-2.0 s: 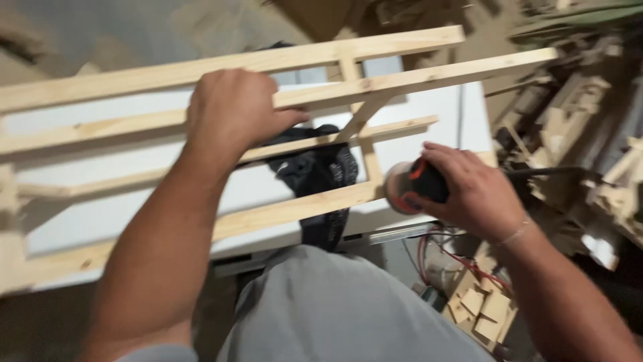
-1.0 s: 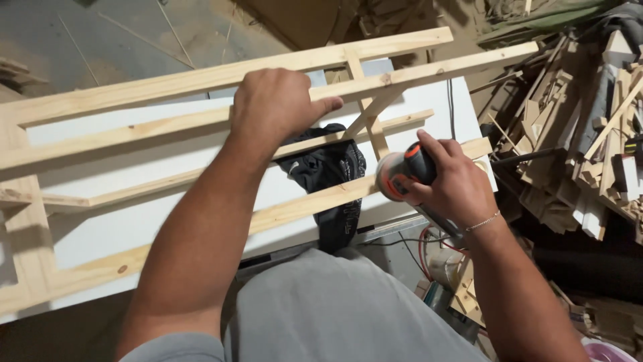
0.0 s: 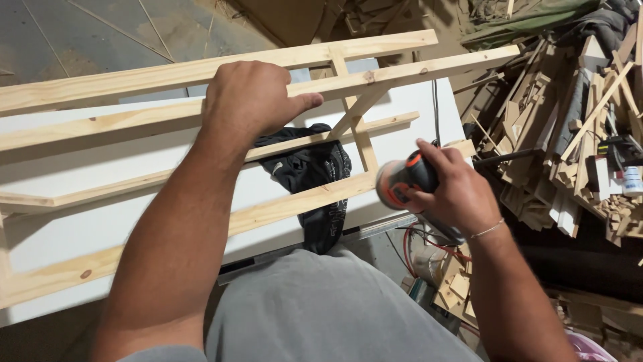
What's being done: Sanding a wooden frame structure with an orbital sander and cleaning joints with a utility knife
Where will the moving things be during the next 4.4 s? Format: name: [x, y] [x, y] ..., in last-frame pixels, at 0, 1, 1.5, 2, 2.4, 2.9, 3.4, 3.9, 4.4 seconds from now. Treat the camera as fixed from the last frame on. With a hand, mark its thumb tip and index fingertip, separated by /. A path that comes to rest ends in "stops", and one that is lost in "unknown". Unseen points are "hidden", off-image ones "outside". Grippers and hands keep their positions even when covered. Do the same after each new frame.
black and orange orbital sander: [407, 182] [390, 179] [395, 167] [412, 176] [387, 186] [430, 176] [393, 165] [380, 162] [380, 159]
right hand: [404, 194]/[419, 141] [390, 193]/[392, 143] [391, 178]/[400, 129] [409, 187]/[426, 140] [381, 200]/[391, 153] [428, 186]/[443, 139] [391, 180]/[395, 133] [380, 175]/[383, 127] [381, 172]/[383, 125]

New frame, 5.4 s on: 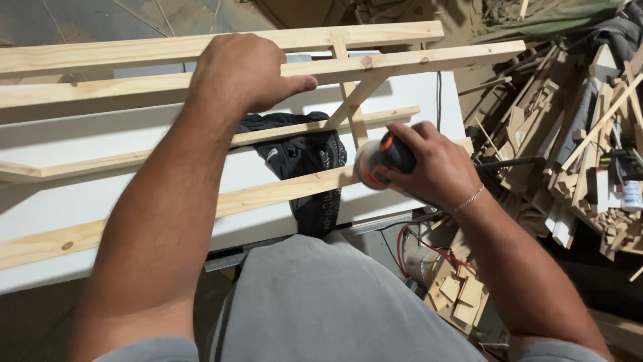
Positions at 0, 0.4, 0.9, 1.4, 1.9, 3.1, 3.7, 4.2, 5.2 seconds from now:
black and orange orbital sander: [386, 161] [387, 167] [388, 164] [380, 143] [383, 142] [397, 150] [395, 142] [386, 140] [394, 167]
right hand: [384, 176]/[389, 129] [384, 181]/[388, 133] [383, 176]/[387, 127] [375, 156]/[379, 108] [380, 155]/[384, 108] [392, 166]/[398, 117] [391, 154]/[397, 109] [384, 157]/[387, 111] [391, 183]/[399, 134]

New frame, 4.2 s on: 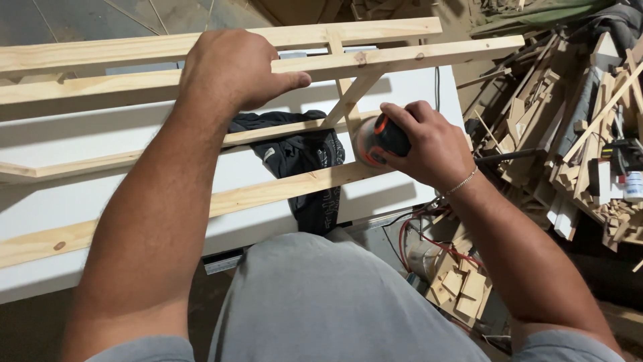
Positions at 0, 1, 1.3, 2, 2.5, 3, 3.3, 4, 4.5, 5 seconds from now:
black and orange orbital sander: [384, 140] [392, 167] [413, 165] [380, 146] [373, 112] [371, 116] [370, 123] stops
left hand: [310, 78]/[259, 87] [312, 77]/[259, 89] [312, 78]/[260, 88] [308, 70]/[251, 66] [308, 60]/[247, 59] [309, 52]/[241, 59] stops
right hand: [383, 156]/[385, 110] [390, 182]/[397, 133] [408, 179]/[422, 128] [377, 158]/[381, 102] [370, 121]/[385, 64] [372, 127]/[382, 77] [369, 138]/[367, 79] [371, 144]/[367, 90] [373, 142]/[369, 87] [374, 138]/[368, 86]

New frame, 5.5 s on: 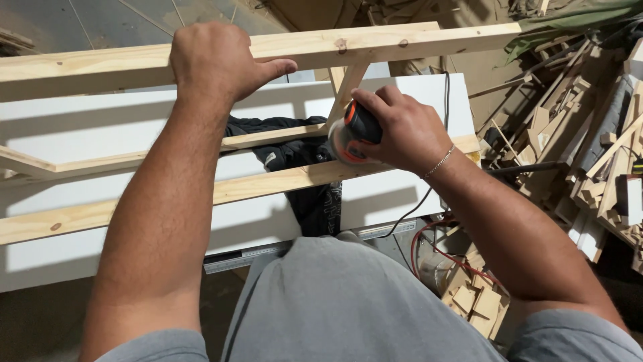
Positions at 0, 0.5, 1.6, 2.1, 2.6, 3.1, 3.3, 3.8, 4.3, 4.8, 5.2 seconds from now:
black and orange orbital sander: [356, 133] [359, 132] [367, 129] [369, 135] [376, 150] [370, 164] [360, 146] [365, 134] [328, 169] [301, 173] [352, 163]
right hand: [358, 146]/[354, 94] [361, 147]/[358, 95] [366, 144]/[365, 93] [369, 148]/[366, 98] [377, 161]/[372, 112] [374, 178]/[366, 129] [358, 160]/[357, 104] [365, 149]/[364, 97] [332, 180]/[319, 131] [300, 185]/[295, 128] [347, 176]/[354, 118]

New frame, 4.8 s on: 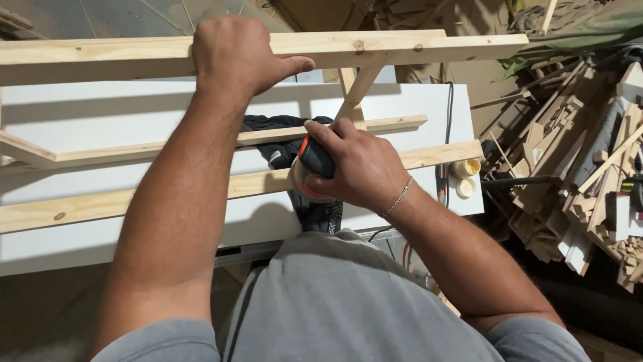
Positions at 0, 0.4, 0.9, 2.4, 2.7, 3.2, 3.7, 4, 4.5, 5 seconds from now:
black and orange orbital sander: [314, 170] [365, 163] [437, 150] [387, 155] [385, 153] [388, 156] [370, 128] [364, 113] [368, 138] [428, 144]
right hand: [313, 181]/[311, 125] [359, 176]/[369, 119] [432, 160]/[450, 108] [389, 166]/[390, 116] [384, 163]/[389, 114] [390, 165]/[389, 115] [369, 135]/[375, 82] [364, 116]/[380, 70] [366, 148]/[382, 105] [422, 153]/[448, 108]

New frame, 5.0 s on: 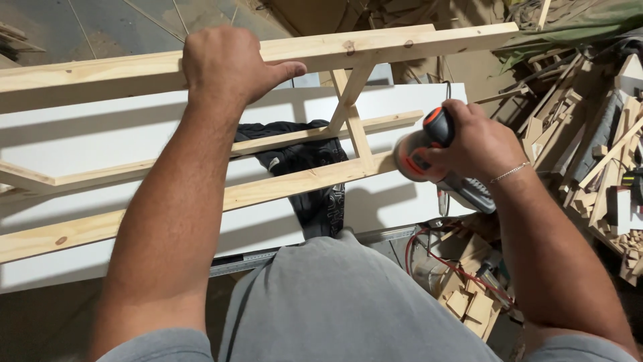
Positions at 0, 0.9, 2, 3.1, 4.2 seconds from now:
wooden frame structure: [239, 138] [267, 128] [246, 135] [242, 139] [237, 112]
black and orange orbital sander: [426, 149] [341, 157] [423, 151] [450, 160] [469, 186]
left hand: [310, 68]/[243, 75] [306, 68]/[238, 77] [307, 71]/[244, 76] [287, 61]/[240, 60] [268, 183]/[248, 163]
right hand: [420, 158]/[445, 112] [336, 173]/[344, 129] [417, 163]/[440, 106] [441, 170]/[480, 132] [455, 198]/[509, 169]

